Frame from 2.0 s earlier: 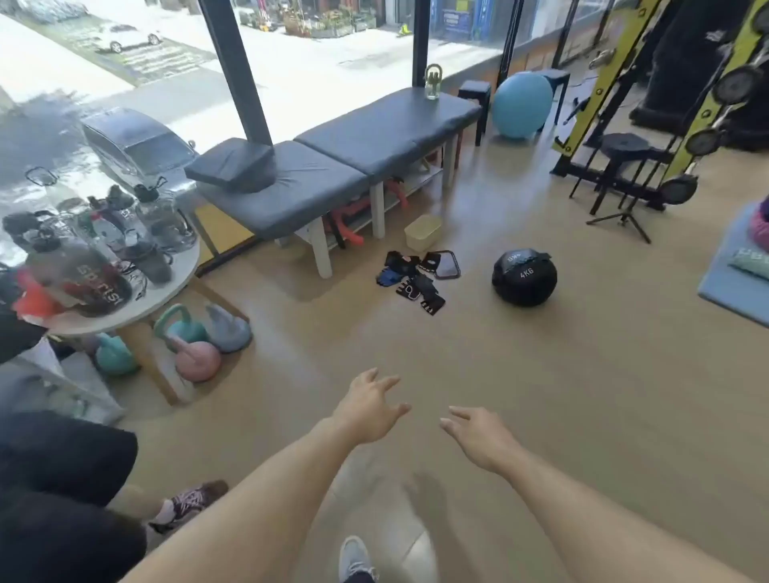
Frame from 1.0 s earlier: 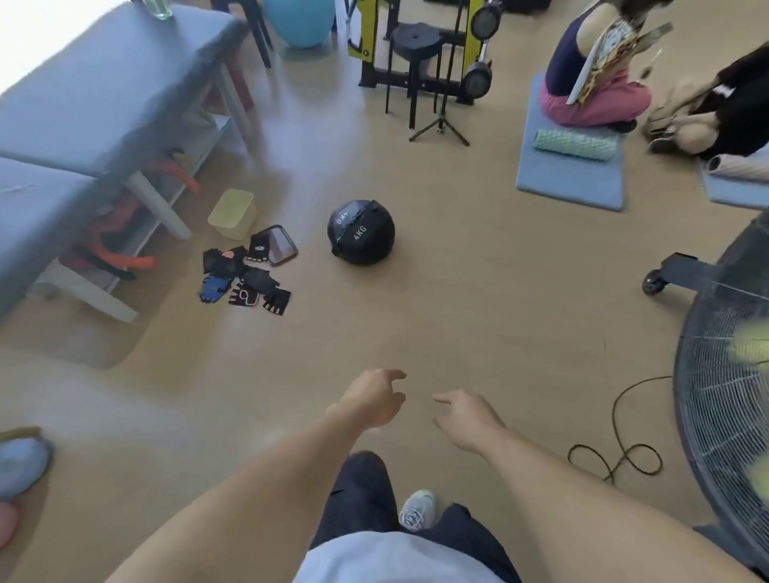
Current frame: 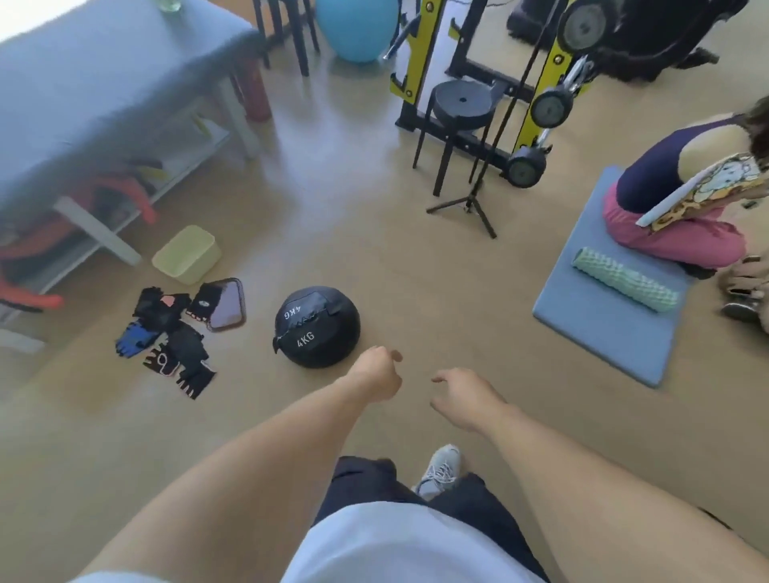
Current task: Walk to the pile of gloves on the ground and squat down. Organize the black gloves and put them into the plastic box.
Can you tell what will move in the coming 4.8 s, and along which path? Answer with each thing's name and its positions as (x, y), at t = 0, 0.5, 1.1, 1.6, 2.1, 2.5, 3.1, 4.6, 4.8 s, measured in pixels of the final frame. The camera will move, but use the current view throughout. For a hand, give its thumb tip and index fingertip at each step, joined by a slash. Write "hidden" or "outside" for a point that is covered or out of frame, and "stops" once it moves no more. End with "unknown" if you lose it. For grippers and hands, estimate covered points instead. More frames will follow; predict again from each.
black glove with orange tips: (205, 301) (205, 301) (205, 301) (205, 301) (205, 301) (201, 307) (182, 307) (148, 274) (163, 268)
black glove with orange tips: (187, 345) (187, 345) (187, 345) (187, 345) (187, 345) (186, 342) (153, 334) (161, 301) (181, 291)
left hand: (393, 377)/(398, 358) (371, 274)/(366, 269) (268, 184)/(260, 191) (162, 212)/(153, 224) (142, 303)/(138, 308) (190, 333)/(179, 348) (162, 329)/(163, 334) (139, 276)/(138, 272) (151, 270)/(150, 276)
right hand: (438, 397)/(434, 377) (414, 265)/(410, 258) (304, 167)/(303, 170) (203, 191)/(205, 196) (158, 272)/(159, 279) (201, 302)/(186, 300) (179, 299)/(178, 296) (138, 269)/(144, 271) (155, 266)/(154, 267)

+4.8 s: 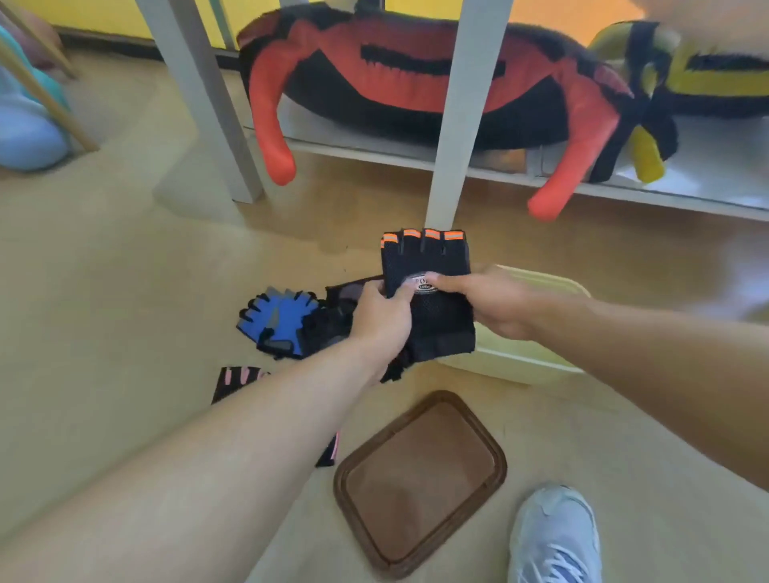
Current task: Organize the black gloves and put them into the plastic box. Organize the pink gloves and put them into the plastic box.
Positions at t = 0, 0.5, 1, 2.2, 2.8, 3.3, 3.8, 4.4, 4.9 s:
black glove with orange tips: (433, 298) (493, 360) (474, 414) stops
pink mesh glove: (328, 451) (328, 451) (328, 451) (328, 451) (312, 426) (311, 410) (287, 333) (340, 379) (363, 414)
pink mesh glove: (378, 338) (378, 338) (378, 338) (378, 338) (378, 338) (378, 340) (349, 340) (392, 373) (408, 381)
pale yellow plastic box: (529, 339) (513, 342) (502, 395) (488, 397) stops
left hand: (409, 279)/(398, 281) (432, 371)/(448, 360) (441, 429)/(430, 429) (294, 420)/(271, 405) (300, 415)/(275, 398) (293, 408)/(292, 413) (298, 352)/(310, 340) (355, 340)/(388, 339) (403, 380)/(409, 358)
right hand: (426, 281)/(423, 279) (488, 357)/(496, 342) (459, 403)/(454, 391) (364, 352)/(347, 339) (350, 413)/(332, 400) (367, 391)/(368, 394) (384, 307)/(369, 295) (396, 309)/(388, 296) (398, 318)/(406, 287)

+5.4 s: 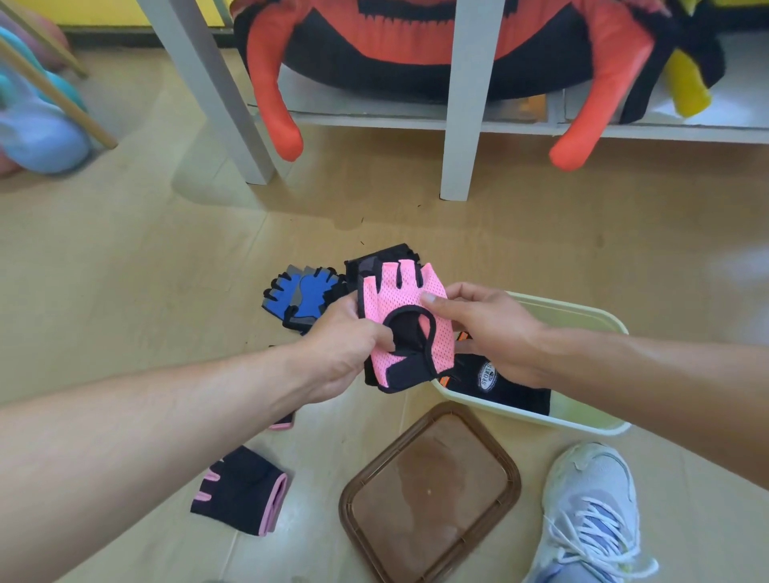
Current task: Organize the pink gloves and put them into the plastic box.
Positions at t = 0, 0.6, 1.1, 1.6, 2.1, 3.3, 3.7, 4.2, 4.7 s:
pink mesh glove: (406, 327) (412, 337) (424, 373) (442, 368) (492, 344) (477, 372) (496, 384) stops
black glove with pink trim: (242, 490) (242, 490) (242, 490) (242, 490) (242, 490) (242, 490) (242, 490) (270, 491) (242, 500)
left hand: (387, 354)/(408, 305) (410, 307)/(414, 305) (417, 320)/(409, 330) (412, 335)/(418, 349) (431, 343)/(421, 343) (423, 397)/(436, 327) (317, 413)/(336, 389) (243, 509)/(261, 470) (222, 461)/(228, 456)
right hand: (421, 299)/(429, 309) (416, 345)/(414, 332) (420, 341)/(420, 357) (447, 318)/(439, 345) (468, 338)/(481, 342) (482, 377)/(469, 373) (447, 300)/(446, 312) (305, 407)/(287, 383) (308, 424)/(298, 394)

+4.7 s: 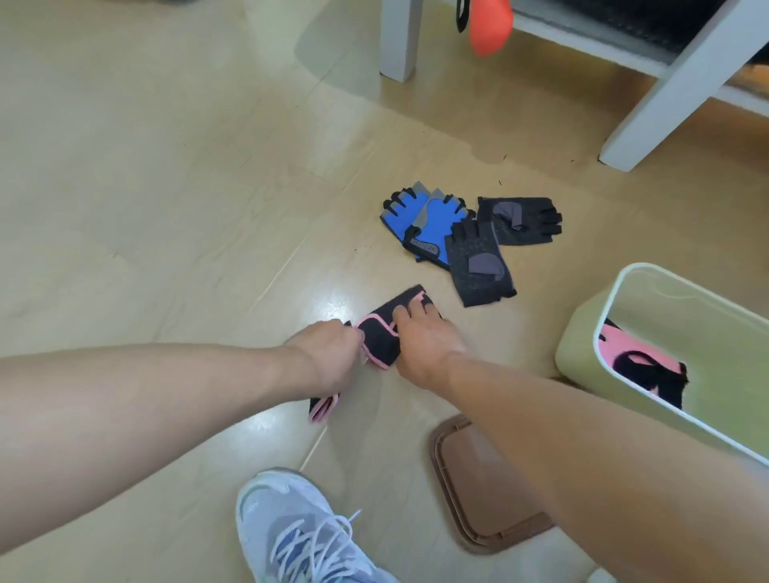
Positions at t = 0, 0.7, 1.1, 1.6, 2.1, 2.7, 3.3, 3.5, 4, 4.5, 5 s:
black glove with pink trim: (390, 327) (554, 254) (629, 239) (669, 302) (638, 349) (675, 323) (664, 334) (657, 340) (694, 358) (639, 369) (618, 360)
black glove with pink trim: (324, 403) (533, 258) (623, 219) (652, 242) (623, 267) (665, 290) hidden hidden hidden hidden hidden
left hand: (335, 362)/(340, 359) (529, 270)/(553, 241) (596, 269)/(632, 230) (611, 255)/(569, 226) (592, 242)/(584, 241) (655, 237)/(670, 296) (667, 304)/(647, 311) (666, 314)/(643, 317) (629, 387)/(626, 304) (615, 400)/(604, 312) (617, 406)/(600, 312)
right hand: (412, 353)/(404, 321) (626, 262)/(591, 261) (652, 252)/(665, 205) (676, 295)/(679, 280) (673, 352)/(644, 323) (686, 309)/(697, 288) (684, 313)/(663, 267) (673, 327)/(663, 310) (692, 340)/(694, 327) (654, 345)/(644, 343) (641, 379)/(604, 358)

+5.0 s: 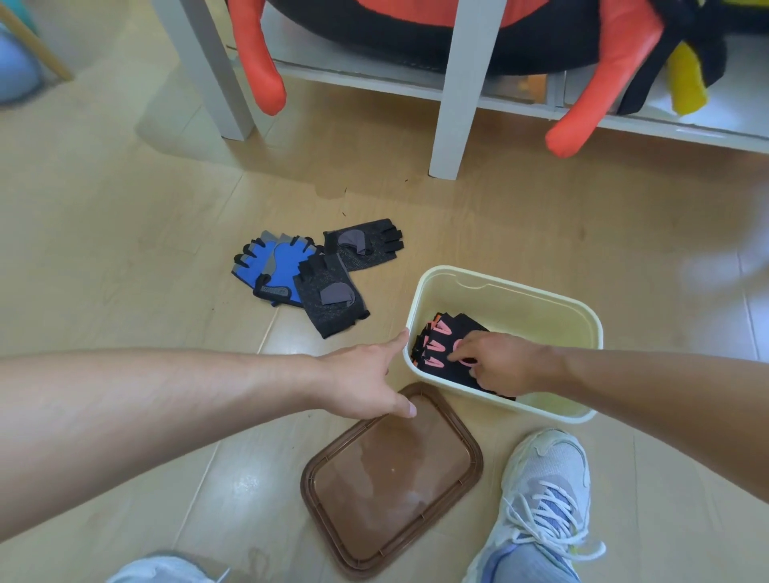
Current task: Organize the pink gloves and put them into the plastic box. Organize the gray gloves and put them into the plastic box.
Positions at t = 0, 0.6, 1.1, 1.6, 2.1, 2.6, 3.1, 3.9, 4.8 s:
gray and black glove: (330, 295) (330, 295) (330, 295) (334, 302) (303, 306) (342, 417) (319, 285) (344, 341) (348, 369)
gray and black glove: (363, 244) (363, 244) (363, 244) (380, 272) (352, 324) (371, 371) (478, 292) (382, 313) (381, 328)
left hand: (416, 407)/(407, 321) (317, 377)/(330, 306) (261, 333)/(287, 286) (254, 353)/(275, 314) (290, 247)/(310, 298) (335, 362)/(338, 383) (328, 273)/(315, 273) (367, 306)/(387, 301) (357, 335)/(374, 317)
right hand: (477, 367)/(451, 355) (408, 274)/(386, 273) (332, 287)/(320, 248) (356, 300)/(356, 284) (344, 293)/(334, 288) (405, 385)/(386, 385) (472, 275)/(481, 285) (380, 334)/(378, 249) (391, 326)/(404, 332)

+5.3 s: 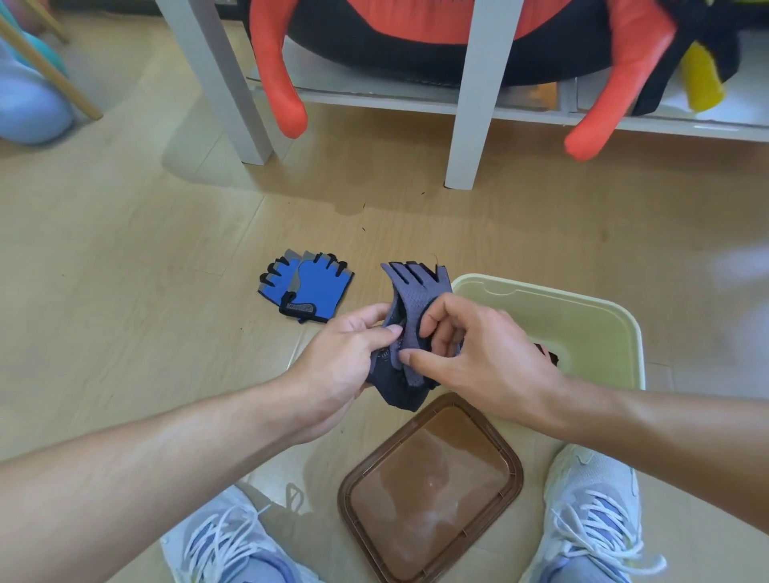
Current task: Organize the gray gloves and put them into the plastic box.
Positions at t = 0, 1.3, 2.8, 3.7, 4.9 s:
gray and black glove: (390, 379) (375, 420) (401, 324) (397, 348) hidden
gray and black glove: (416, 319) (423, 389) (419, 366) (427, 371) (503, 359)
left hand: (393, 328)/(418, 312) (389, 383)/(426, 355) (411, 344)/(399, 339) (407, 379)/(400, 343) (444, 394)/(454, 320)
right hand: (404, 347)/(426, 338) (420, 332)/(413, 303) (423, 329)/(427, 312) (452, 359)/(456, 331) (506, 349)/(493, 345)

